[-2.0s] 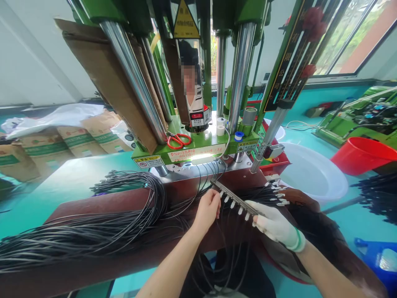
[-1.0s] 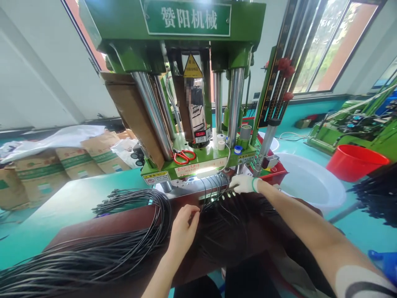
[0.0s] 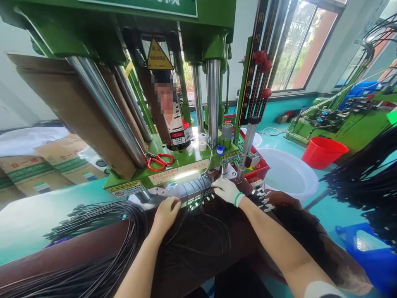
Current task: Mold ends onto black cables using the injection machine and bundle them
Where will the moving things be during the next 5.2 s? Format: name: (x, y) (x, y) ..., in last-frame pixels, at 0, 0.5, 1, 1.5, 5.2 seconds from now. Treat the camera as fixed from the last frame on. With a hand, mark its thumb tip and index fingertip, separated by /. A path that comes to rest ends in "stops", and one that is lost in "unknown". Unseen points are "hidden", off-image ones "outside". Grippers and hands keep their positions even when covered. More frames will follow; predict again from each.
bunch of black cables with metal plugs: (194, 188) (194, 188) (194, 188) (194, 188) (198, 196)
left hand: (179, 203)/(180, 204) (179, 203)/(180, 205) (178, 203)/(180, 204) (178, 203)/(180, 205) (200, 183)/(203, 185)
right hand: (215, 189)/(212, 187) (216, 189)/(212, 187) (216, 188)/(212, 187) (216, 189)/(212, 187) (203, 155)/(200, 161)

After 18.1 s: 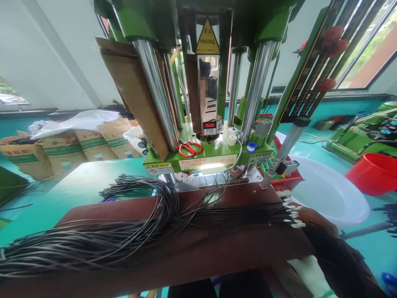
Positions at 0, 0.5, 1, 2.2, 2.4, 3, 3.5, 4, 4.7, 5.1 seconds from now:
bunch of black cables with metal plugs: hidden hidden hidden (243, 223) (253, 220) (267, 218) (272, 217) (283, 269) (264, 278) (233, 231)

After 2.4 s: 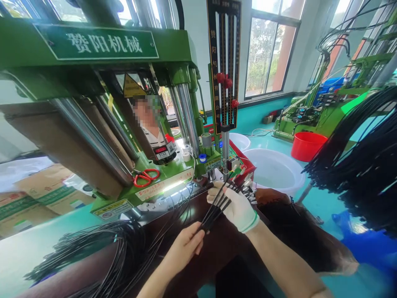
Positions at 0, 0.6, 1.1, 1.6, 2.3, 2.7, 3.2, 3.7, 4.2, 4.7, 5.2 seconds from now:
slotted metal jig bar: (203, 189) (203, 189) (203, 189) (203, 189) (203, 189) (203, 189) (211, 202) (218, 204) (217, 205) stops
bunch of black cables with metal plugs: (210, 217) (222, 210) (226, 208) (235, 246) (230, 264) (198, 236) (191, 239) (217, 234) (214, 234) (215, 254) (215, 257)
left hand: (205, 229)/(205, 238) (218, 208)/(220, 210) (219, 210)/(222, 207) (240, 268)/(240, 267) (231, 236)/(232, 246) (204, 223)/(206, 231) (197, 226)/(196, 235) (227, 225)/(223, 230) (218, 222)/(218, 229) stops
right hand: (225, 189)/(217, 184) (236, 192)/(236, 187) (244, 186)/(246, 184) (234, 218)/(225, 227) (211, 240)/(200, 231) (209, 192)/(204, 187) (220, 209)/(218, 208) (229, 212)/(227, 222) (227, 217)/(222, 219) (228, 216)/(221, 210) (227, 218)/(221, 211)

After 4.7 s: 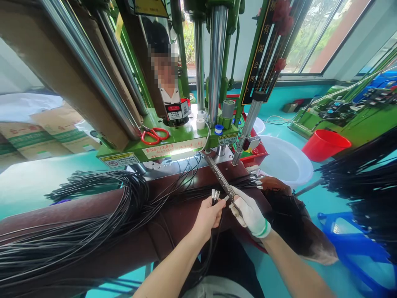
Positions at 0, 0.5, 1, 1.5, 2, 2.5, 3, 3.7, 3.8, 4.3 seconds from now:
bunch of black cables with metal plugs: (215, 223) (214, 226) (206, 226) (212, 227) (213, 227) (214, 228) (212, 227) stops
left hand: (227, 198)/(221, 205) (226, 198)/(221, 206) (209, 189)/(208, 197) (220, 194)/(219, 202) (219, 192)/(219, 202) (219, 194)/(218, 203) (205, 186)/(204, 196) (211, 188)/(210, 196) (212, 188)/(210, 196) (199, 182)/(202, 187)

